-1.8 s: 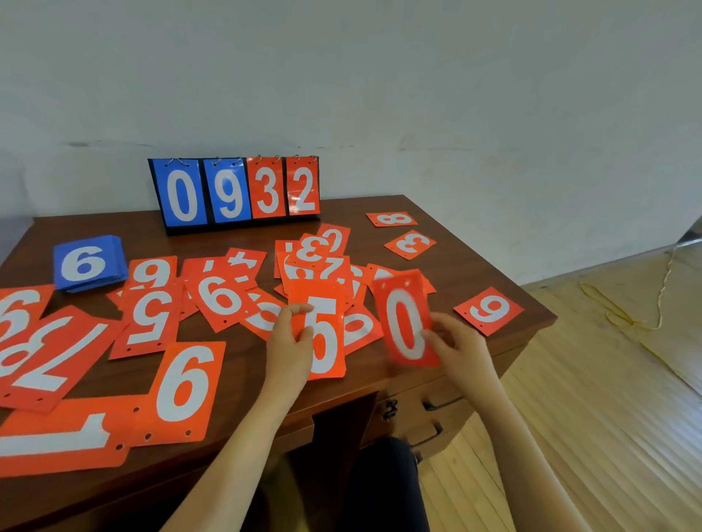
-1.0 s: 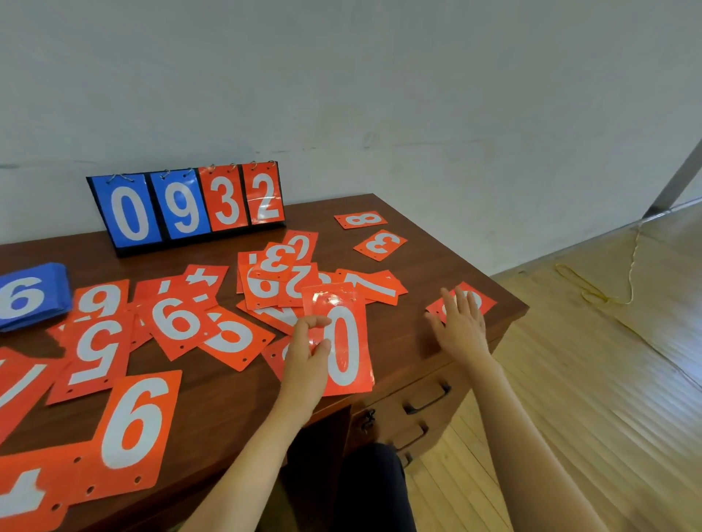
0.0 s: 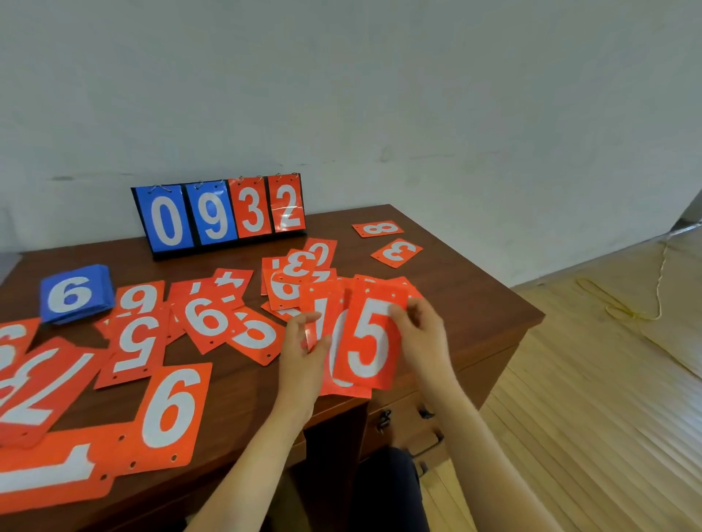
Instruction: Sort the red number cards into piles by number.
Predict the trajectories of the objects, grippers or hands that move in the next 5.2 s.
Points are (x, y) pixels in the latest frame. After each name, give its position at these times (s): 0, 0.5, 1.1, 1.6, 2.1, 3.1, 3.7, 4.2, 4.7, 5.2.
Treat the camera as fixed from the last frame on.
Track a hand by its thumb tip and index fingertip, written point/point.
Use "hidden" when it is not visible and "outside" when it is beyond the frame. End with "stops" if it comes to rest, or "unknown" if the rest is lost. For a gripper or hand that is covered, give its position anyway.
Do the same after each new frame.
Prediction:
stack of red number cards: (332, 337) (345, 339) (308, 327) (308, 335) (324, 331) (325, 346) (326, 325) (276, 330) (290, 346) (269, 356)
red card numbered 6 and 5: (370, 335) (352, 338) (307, 324) (307, 335) hidden hidden hidden hidden hidden hidden
red card numbered 7 and 6: (378, 288) (378, 288) (378, 291) (371, 320) (331, 333) (327, 349) hidden hidden hidden hidden
red card numbered 4 and 5: hidden hidden (375, 286) (375, 286) (375, 286) (406, 356) (335, 299) (267, 302) (273, 342) (228, 374)
red card numbered 6 and 5: (322, 327) (322, 327) (322, 327) (322, 327) (322, 327) (322, 327) (325, 322) (327, 319) (369, 354) (292, 370)
left hand: (330, 327)/(322, 312) (341, 330)/(332, 313) (298, 322)/(307, 306) (297, 329)/(304, 311) (321, 320)/(312, 311) (319, 342)/(317, 318) (326, 306)/(314, 285) (266, 322)/(247, 294) (282, 337)/(264, 307) (261, 346)/(243, 314)
right hand: (394, 301)/(393, 297) (369, 300)/(382, 290) (366, 295)/(381, 273) (383, 315)/(385, 319) (343, 310)/(350, 312) (426, 369)/(405, 341) (355, 310)/(363, 297) (347, 337)/(346, 318) (379, 374)/(376, 344) (348, 348)/(346, 334)

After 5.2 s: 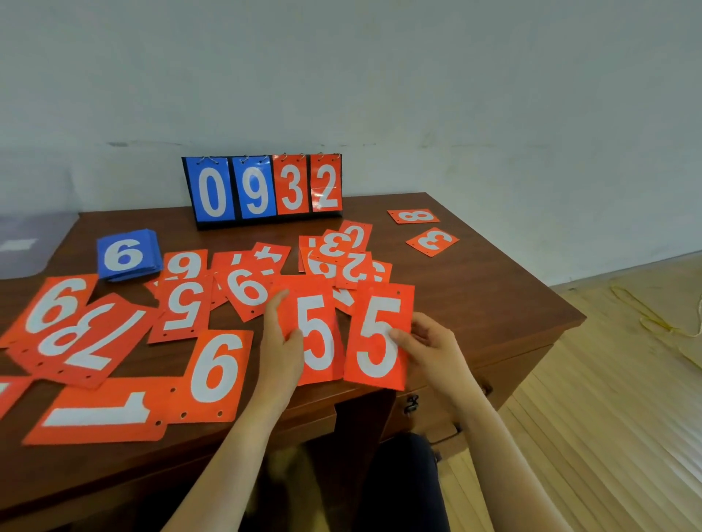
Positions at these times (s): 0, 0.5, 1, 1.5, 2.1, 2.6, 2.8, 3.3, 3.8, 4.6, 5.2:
stack of red number cards: (310, 329) (298, 326) (277, 322) (289, 309) (329, 312) (269, 312) (277, 315) (296, 315) (314, 308) (320, 321) (336, 342)
red card numbered 6 and 5: (378, 335) (301, 330) (279, 322) (292, 311) hidden hidden hidden hidden hidden hidden hidden
red card numbered 2 and 3: (353, 270) (353, 270) (353, 267) (390, 262) (339, 317) (271, 315) (279, 317) (296, 317) hidden hidden hidden
red card numbered 4: (344, 298) (344, 298) (344, 298) (344, 298) (337, 292) (330, 287) (335, 292) (345, 249) (338, 311) (322, 323) (338, 349)
red card numbered 5 and 4: (377, 273) (377, 273) (377, 273) (377, 273) (377, 273) (377, 273) (377, 273) (377, 273) (377, 273) (409, 306) (414, 341)
left hand: (303, 319)/(289, 286) (288, 313)/(273, 280) (265, 310)/(251, 279) (278, 296)/(290, 286) (326, 298)/(318, 289) (250, 307)/(260, 294) (259, 309)/(268, 296) (278, 304)/(286, 290) (315, 294)/(307, 283) (300, 305)/(313, 298) (320, 323)/(328, 314)
right hand: (390, 329)/(388, 315) (319, 312)/(336, 293) (337, 284)/(348, 273) (401, 261)/(400, 248) (344, 282)/(356, 265) (338, 300)/(346, 286) (348, 303)/(352, 300) (393, 247)/(378, 244) (363, 278)/(340, 276) (391, 321)/(413, 310) (415, 365)/(398, 342)

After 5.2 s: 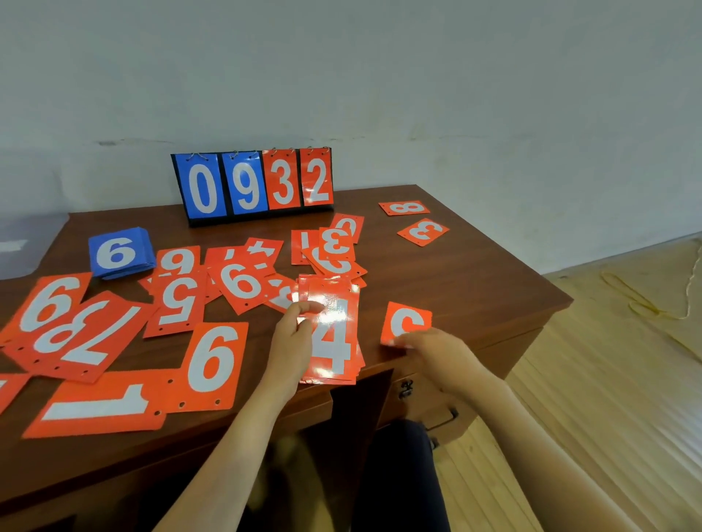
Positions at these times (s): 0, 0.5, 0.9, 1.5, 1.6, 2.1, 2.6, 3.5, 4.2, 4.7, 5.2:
stack of red number cards: (329, 329) (321, 314) (291, 304) (278, 301) (277, 300) (272, 293) (315, 306) (283, 299) (285, 294) (294, 298) (299, 303)
red card numbered 5 and 4: (406, 327) (337, 318) (280, 290) (264, 280) (263, 280) (262, 282) hidden hidden hidden hidden hidden
red card numbered 3 and 2: (336, 243) (336, 243) (336, 243) (332, 243) (333, 243) (341, 236) (335, 304) (285, 303) (285, 298) (295, 302) (299, 306)
red card numbered 0 and 9: hidden hidden hidden hidden hidden (337, 278) (336, 280) (335, 282) (345, 243) (393, 271) (390, 286)
left hand: (313, 311)/(321, 302) (308, 295)/(314, 288) (280, 294)/(275, 281) (269, 290)/(266, 280) (268, 290)/(265, 280) (261, 283)/(259, 266) (315, 282)/(311, 276) (277, 288)/(273, 282) (271, 282)/(267, 269) (280, 284)/(277, 272) (285, 288)/(281, 275)
right hand: (407, 349)/(391, 328) (353, 285)/(360, 274) (331, 263)/(340, 247) (336, 274)/(326, 257) (336, 271)/(331, 256) (366, 228)/(367, 213) (343, 258)/(346, 259) (325, 272)/(336, 259) (358, 244)/(359, 235) (414, 261)/(409, 257) (402, 273)/(401, 269)

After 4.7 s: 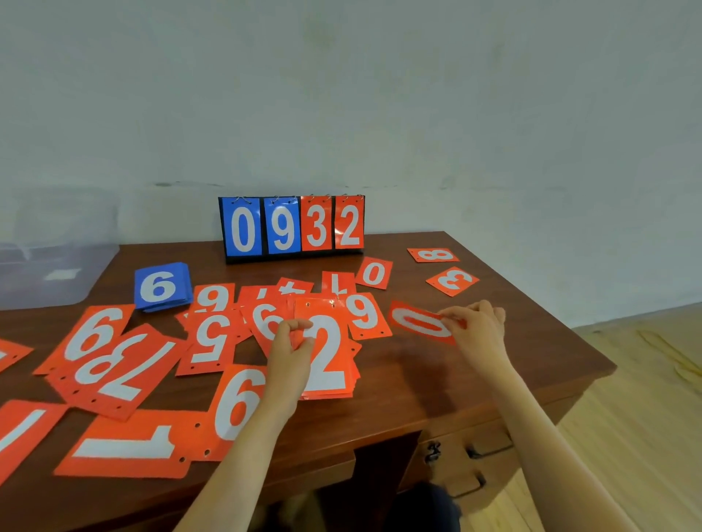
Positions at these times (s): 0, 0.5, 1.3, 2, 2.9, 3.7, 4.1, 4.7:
stack of red number cards: (325, 347) (329, 352) (337, 352) (315, 350) (368, 384) (321, 363) (315, 353) (293, 340)
red card numbered 0 and 9: (423, 322) (419, 338) (356, 351) (319, 349) (372, 384) (325, 365) (319, 356) hidden
red card numbered 6 and 7: (363, 314) (363, 314) (363, 314) (387, 317) (444, 387) (393, 338) (358, 343) (293, 336)
left hand: (312, 331)/(310, 319) (316, 335)/(314, 322) (338, 339)/(325, 329) (297, 339)/(295, 327) (354, 368)/(351, 354) (302, 350)/(304, 339) (311, 336)/(306, 327) (279, 334)/(281, 322)
right hand: (447, 315)/(441, 310) (434, 327)/(433, 322) (365, 332)/(362, 320) (373, 325)/(381, 312) (437, 420)/(436, 385) (410, 319)/(415, 313) (372, 318)/(380, 313) (335, 302)/(332, 294)

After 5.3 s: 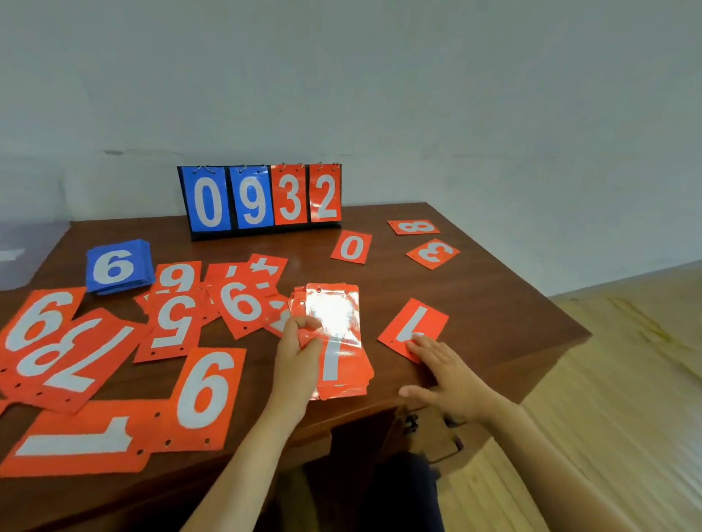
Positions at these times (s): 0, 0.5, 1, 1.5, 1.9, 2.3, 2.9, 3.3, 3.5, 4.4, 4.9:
stack of red number cards: (335, 341) (342, 348) (321, 322) (289, 287) (322, 313) (351, 346) (335, 347) (323, 344) (335, 344) (363, 274) (357, 291)
red card numbered 1 and 0: (414, 329) (419, 346) (331, 326) (293, 287) (326, 314) (355, 348) (338, 348) (328, 344) (339, 345) hidden hidden
red card numbered 0 and 9: (351, 247) (351, 247) (351, 247) (352, 244) (377, 297) (402, 330) (400, 346) (419, 336) (413, 322) (364, 273) (358, 291)
red card numbered 3 and 2: (433, 253) (433, 253) (433, 253) (433, 253) (433, 253) (433, 253) (433, 253) (433, 253) (433, 253) (432, 250) (416, 275)
left hand: (319, 328)/(317, 315) (330, 338)/(332, 321) (316, 313)/(305, 301) (277, 280)/(276, 270) (311, 306)/(310, 294) (338, 336)/(338, 321) (322, 335)/(320, 320) (310, 333)/(305, 318) (322, 332)/(319, 317) (353, 268)/(362, 262) (345, 285)/(356, 282)
right hand: (403, 389)/(404, 338) (454, 320)/(450, 313) (336, 283)/(343, 277) (334, 253)/(343, 242) (367, 319)/(373, 303) (395, 354)/(405, 324) (372, 386)/(383, 343) (438, 342)/(430, 331) (435, 311)/(430, 310) (404, 256)/(428, 243) (395, 290)/(406, 274)

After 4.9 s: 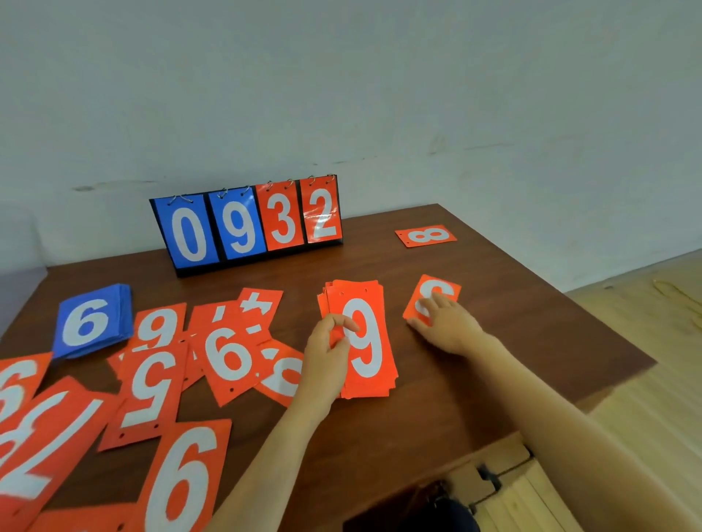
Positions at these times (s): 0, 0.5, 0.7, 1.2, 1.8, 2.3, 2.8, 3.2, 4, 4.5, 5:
stack of red number cards: (360, 339) (343, 424) (341, 420) (392, 360) (372, 261) (365, 275) (345, 356) (324, 401) (337, 407) (332, 411) (321, 420)
red card numbered 0 and 9: (362, 337) (346, 434) (344, 432) hidden hidden hidden hidden hidden hidden hidden hidden
red card numbered 3 and 2: (432, 301) (444, 434) (473, 424) (396, 360) (373, 260) (365, 273) (344, 354) (324, 403) hidden hidden hidden
red card numbered 8 and 7: (426, 236) (426, 236) (426, 236) (426, 236) (424, 234) (413, 255) (429, 354) (427, 398) (347, 402) (335, 407) (325, 418)
left hand: (346, 331)/(358, 328) (328, 409)/(339, 397) (328, 409)/(335, 386) (393, 339)/(385, 332) (359, 254)/(371, 242) (352, 266)/(365, 256) (329, 344)/(343, 332) (307, 387)/(316, 364) (336, 409)/(331, 370) (307, 398)/(308, 379) (265, 390)/(266, 383)
right hand: (408, 321)/(420, 299) (453, 483)/(425, 429) (471, 438)/(465, 414) (406, 318)/(432, 291) (398, 235)/(420, 220) (387, 260)/(401, 259) (407, 373)/(408, 358) (472, 392)/(459, 404) (377, 354)/(389, 350) (353, 393)/(357, 369) (366, 362)/(359, 362)

